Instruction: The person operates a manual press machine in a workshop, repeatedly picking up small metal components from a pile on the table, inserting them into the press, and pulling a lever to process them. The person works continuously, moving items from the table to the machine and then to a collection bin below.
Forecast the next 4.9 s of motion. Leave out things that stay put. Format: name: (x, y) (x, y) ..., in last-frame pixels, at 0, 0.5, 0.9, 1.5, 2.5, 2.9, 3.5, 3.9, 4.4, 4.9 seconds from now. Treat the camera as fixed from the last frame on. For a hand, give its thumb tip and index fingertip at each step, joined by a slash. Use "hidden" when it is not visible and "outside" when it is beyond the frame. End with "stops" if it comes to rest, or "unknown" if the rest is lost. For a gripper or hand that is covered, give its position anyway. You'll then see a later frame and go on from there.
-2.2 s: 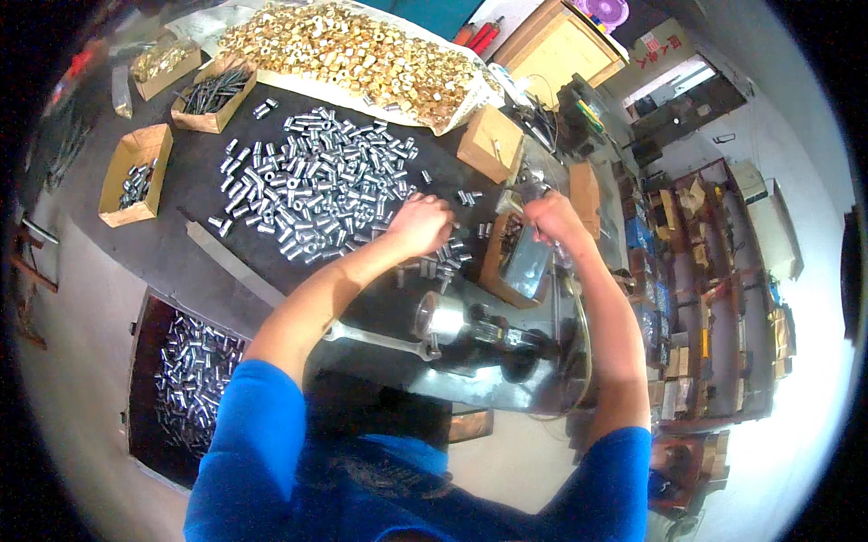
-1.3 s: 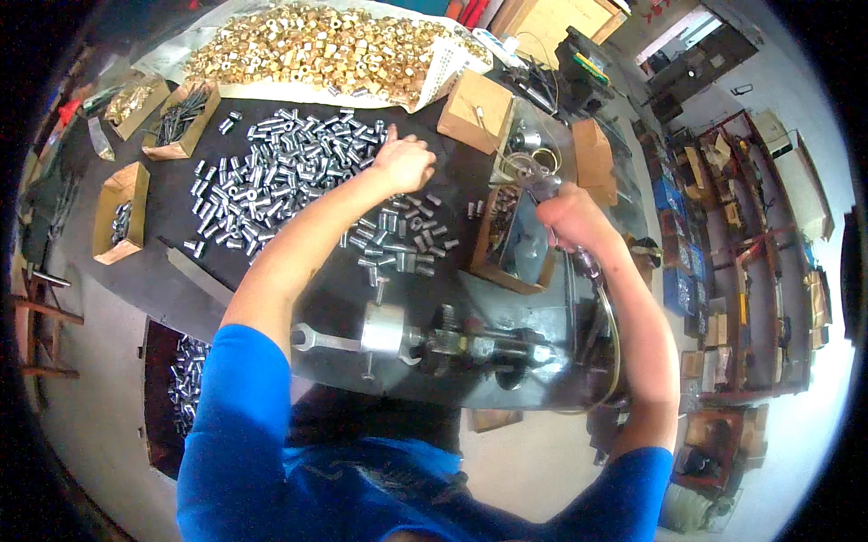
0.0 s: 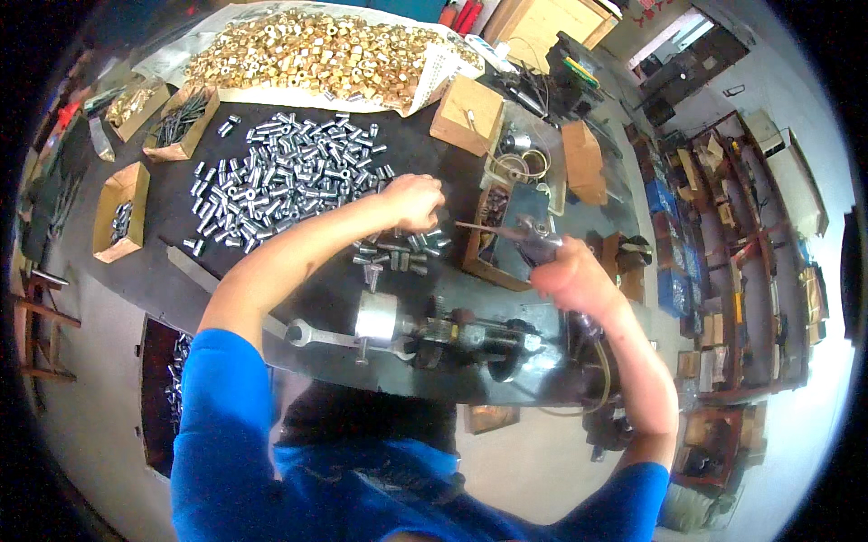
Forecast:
metal air blow gun: (537, 247) (530, 253) (521, 249) (485, 219) (417, 226) (404, 208) (399, 190) (432, 219) (394, 242) (440, 310)
bunch of small silver metal sleeves: (400, 241) (390, 219) (383, 219) (388, 235) (350, 268) (345, 264) (350, 260) (370, 246) (339, 268) (352, 265)
left hand: (430, 215)/(433, 205) (396, 161)/(387, 159) (396, 151)/(386, 145) (389, 190)/(384, 187) (362, 301)/(362, 270) (357, 282)/(351, 244) (362, 261)/(352, 224) (386, 224)/(376, 193) (351, 276)/(347, 240) (382, 301)/(389, 263)
right hand: (542, 274)/(538, 267) (547, 289)/(546, 283) (540, 286)/(539, 272) (512, 251)/(512, 246) (466, 237)/(473, 242) (453, 229)/(465, 233) (441, 208)/(458, 215) (484, 224)/(500, 238) (443, 252)/(455, 256) (503, 295)/(490, 281)

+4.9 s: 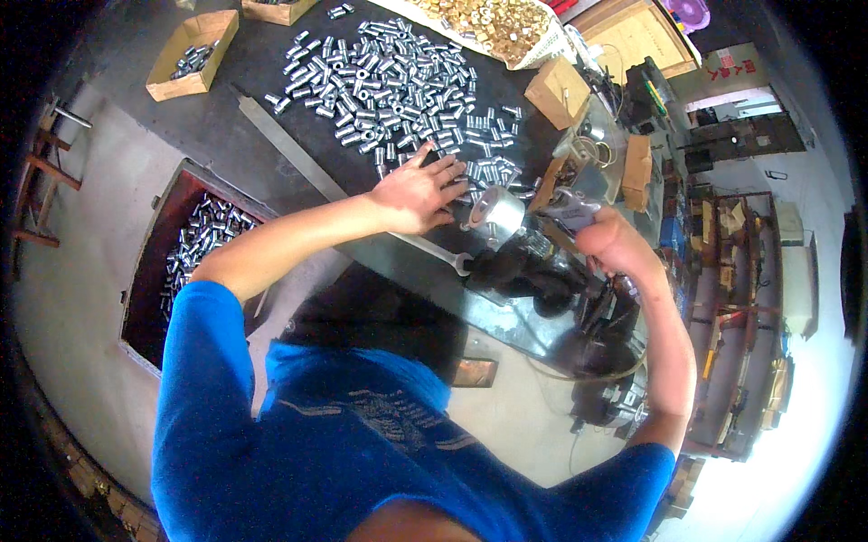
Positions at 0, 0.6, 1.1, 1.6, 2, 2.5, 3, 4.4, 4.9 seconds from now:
metal air blow gun: (575, 215) (656, 263) (405, 342) (391, 326) stops
machine crank handle: hidden hidden hidden hidden hidden (579, 294) (610, 319) (591, 266) (573, 317)
small silver metal sleeve: hidden hidden (407, 192) (436, 178) (482, 192) (475, 197) (476, 194) (477, 194) (473, 184)
left hand: (448, 216)/(466, 184) (432, 186)/(443, 158) (388, 212)/(391, 200) (435, 191)/(436, 183) (478, 196)/(483, 192) (466, 204)/(477, 195) (472, 193)/(475, 190) (479, 191)/(472, 201) (480, 188)/(475, 200)
right hand: (578, 238)/(564, 225) (633, 289)/(624, 272) (405, 365)/(406, 352) (399, 349)/(395, 333) (478, 368)/(469, 341) (585, 281)/(579, 262) (620, 321)/(609, 315) (598, 257)/(592, 253) (582, 307)/(571, 308)

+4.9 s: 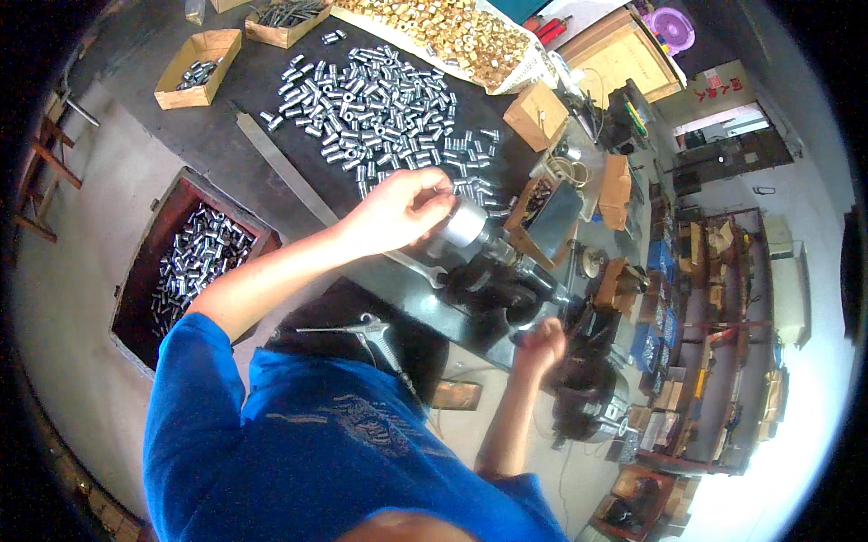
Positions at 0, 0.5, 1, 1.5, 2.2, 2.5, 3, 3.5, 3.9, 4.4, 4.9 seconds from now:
machine crank handle: (551, 333) (595, 337) (549, 318) (549, 324) (585, 339) (579, 338) (605, 309) (588, 277) (580, 276) (566, 281) (565, 283)
small silver metal sleeve: (445, 198) (313, 197) hidden hidden hidden hidden hidden hidden hidden hidden hidden
small silver metal sleeve: hidden hidden (372, 215) (411, 195) (445, 209) stops
left hand: (451, 201)/(447, 213) (323, 197)/(322, 200) (367, 227)/(366, 208) (407, 209)/(414, 201) (451, 196)/(444, 214) (447, 194)/(432, 219) (446, 203)/(449, 207) stops
right hand: (560, 324)/(549, 325) (610, 331)/(597, 331) (549, 299)/(547, 286) (553, 313)/(547, 313) (593, 333)/(582, 336) (587, 334)/(575, 334) (614, 301)/(606, 301) (595, 268)/(585, 268) (584, 268)/(575, 266) (570, 268)/(561, 267) (567, 274)/(557, 271)

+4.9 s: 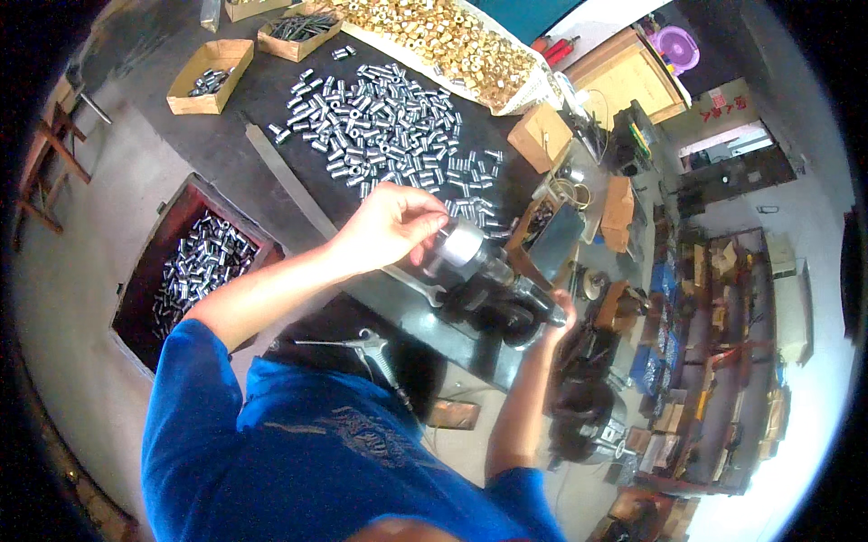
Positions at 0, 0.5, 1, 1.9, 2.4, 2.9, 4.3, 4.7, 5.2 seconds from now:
machine crank handle: (563, 304) (593, 346) (545, 350) (563, 312) (548, 355) (588, 364) (545, 341) (547, 346) (545, 358)
small silver metal sleeve: (443, 230) (443, 227) (440, 229) (450, 220) (438, 210) (267, 231) hidden hidden hidden
small silver metal sleeve: hidden hidden hidden hidden hidden hidden (362, 214) (432, 229) (443, 226)
left hand: (443, 220)/(447, 227) (447, 221)/(446, 226) (444, 223)/(444, 224) (452, 215)/(430, 237) (441, 208)/(417, 232) (266, 213)/(256, 228) (348, 224)/(355, 214) (418, 236)/(427, 224) (437, 228)/(447, 220)
right hand: (565, 295)/(555, 291) (604, 338)/(591, 347) (548, 342)/(543, 346) (565, 305)/(557, 303) (558, 347)/(547, 350) (600, 362)/(584, 361) (551, 329)/(546, 328) (549, 331)/(546, 330) (554, 348)/(546, 350)

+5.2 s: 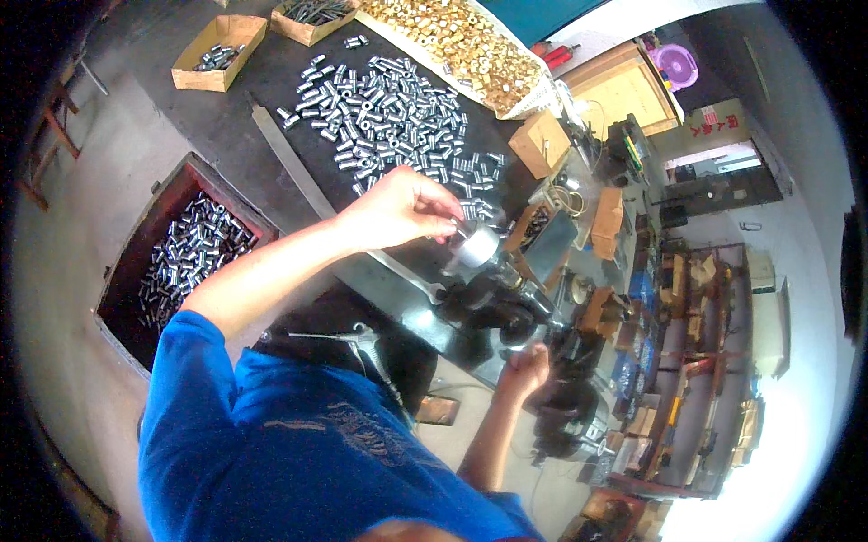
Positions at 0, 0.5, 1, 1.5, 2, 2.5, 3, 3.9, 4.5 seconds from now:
machine crank handle: (536, 358) (577, 301) (588, 349) (552, 367) (591, 343) (572, 302) (537, 362) (536, 344) (551, 370)
small silver metal sleeve: (457, 226) (458, 230) (458, 230) (454, 232) (459, 220) (448, 209) (267, 216) hidden hidden
small silver metal sleeve: hidden hidden hidden hidden hidden hidden hidden (428, 209) (457, 232)
left hand: (451, 228)/(461, 220) (450, 235)/(462, 225) (450, 235)/(458, 224) (456, 228)/(446, 236) (466, 220)/(461, 228) (454, 211)/(449, 218) (268, 220)/(259, 215) (421, 216)/(427, 213) (448, 230)/(460, 222)
right hand: (544, 349)/(536, 350) (585, 294)/(577, 292) (601, 342)/(589, 347) (562, 362)/(551, 364) (602, 338)/(592, 338) (576, 296)/(570, 296) (550, 355)/(536, 354) (541, 336)/(536, 334) (563, 363)/(551, 366)

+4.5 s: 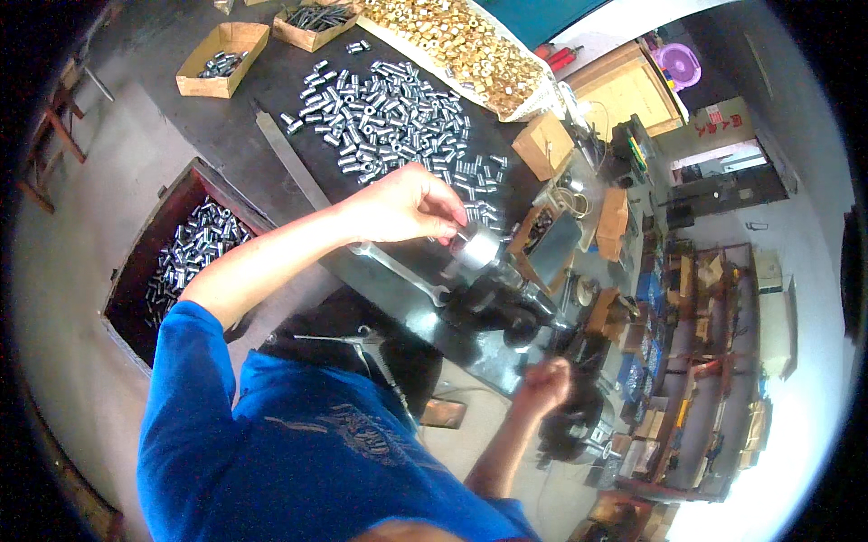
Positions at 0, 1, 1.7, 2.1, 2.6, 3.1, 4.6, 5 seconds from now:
machine crank handle: (556, 373) (599, 332) (567, 312) (568, 373) (596, 332) (542, 338) (576, 306) (576, 366)
small silver metal sleeve: (460, 234) (460, 233) (463, 225) (452, 215) (284, 216) hidden hidden hidden
small silver metal sleeve: hidden hidden hidden hidden hidden (386, 188) (464, 232) (459, 231)
left hand: (451, 232)/(462, 224) (453, 236)/(464, 226) (467, 222)/(447, 227) (456, 213)/(429, 231) (283, 205)/(269, 215) (379, 193)/(366, 189) (457, 235)/(467, 227) (452, 237)/(461, 228)
right hand: (568, 365)/(555, 369) (611, 323)/(603, 322) (571, 303)/(561, 302) (578, 366)/(566, 367) (610, 325)/(599, 323) (547, 329)/(542, 329) (583, 299)/(576, 296) (586, 360)/(573, 364)

